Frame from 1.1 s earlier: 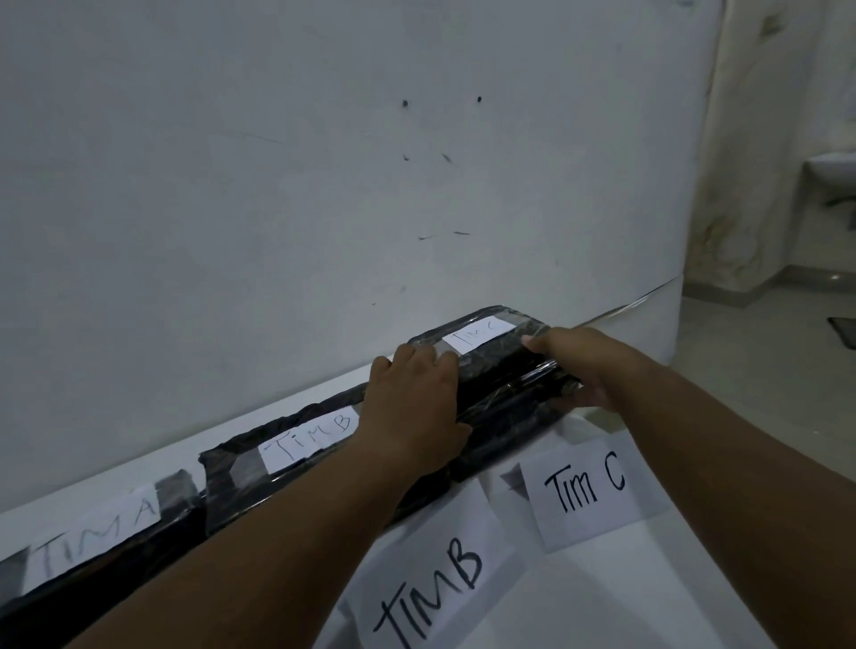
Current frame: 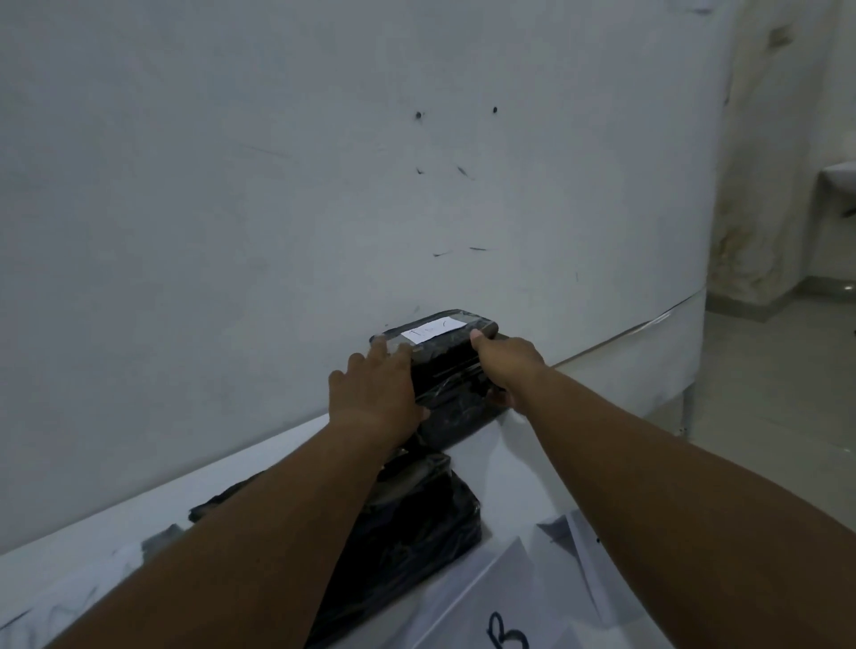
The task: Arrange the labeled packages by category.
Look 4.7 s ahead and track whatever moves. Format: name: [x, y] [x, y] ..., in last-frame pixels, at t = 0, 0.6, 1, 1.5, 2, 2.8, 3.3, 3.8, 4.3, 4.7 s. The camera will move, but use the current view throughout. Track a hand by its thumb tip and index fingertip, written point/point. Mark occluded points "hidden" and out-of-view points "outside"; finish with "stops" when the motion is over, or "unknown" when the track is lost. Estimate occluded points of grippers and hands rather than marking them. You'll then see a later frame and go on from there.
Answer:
stack of black packages labeled Tim B: [381, 529] [375, 523] [349, 526] [314, 500] [286, 468] stops
stack of black packages labeled Tim A: [87, 599] [87, 599] [87, 599] [87, 599] [87, 599] [87, 599] [87, 599] [87, 599] [54, 644] [55, 628]
left hand: [429, 412]/[404, 338] [346, 543]/[299, 473] [298, 611]/[269, 546] [241, 549]/[241, 513] [234, 514]/[227, 475] outside outside outside outside outside
right hand: [472, 326]/[487, 351] [363, 457]/[394, 415] [372, 479]/[418, 468] [335, 451]/[388, 445] [312, 419]/[373, 411] outside/[197, 574] outside outside outside/[77, 613] outside/[69, 648]

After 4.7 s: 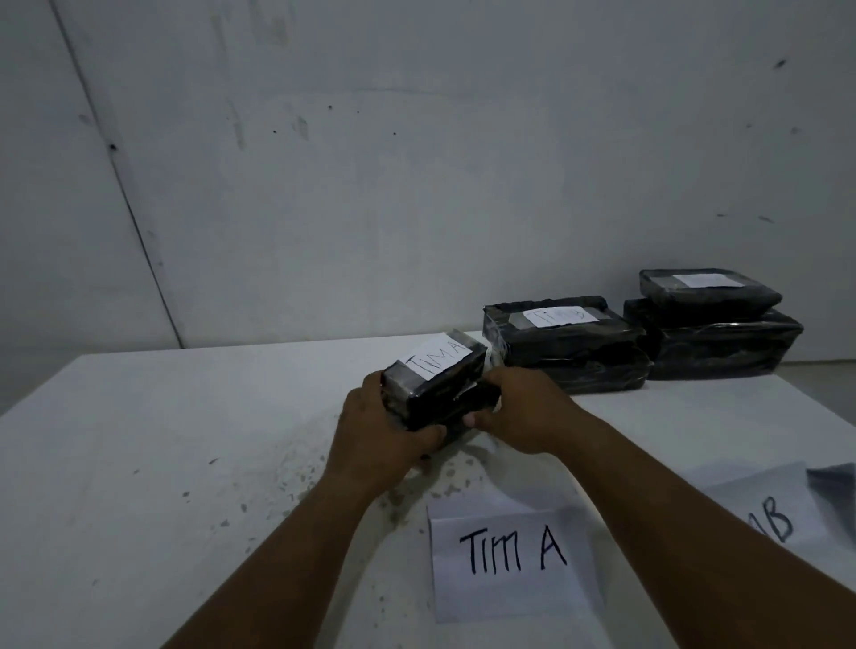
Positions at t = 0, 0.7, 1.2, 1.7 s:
stack of black packages labeled Tim A: [437, 385] [424, 361] [425, 359] [412, 356]
left hand: [441, 437]/[399, 381] [401, 389]/[380, 328] [398, 387]/[381, 327] [377, 383]/[336, 311]
right hand: [468, 418]/[471, 396] [450, 388]/[463, 378] [450, 383]/[466, 376] [415, 384]/[429, 346]

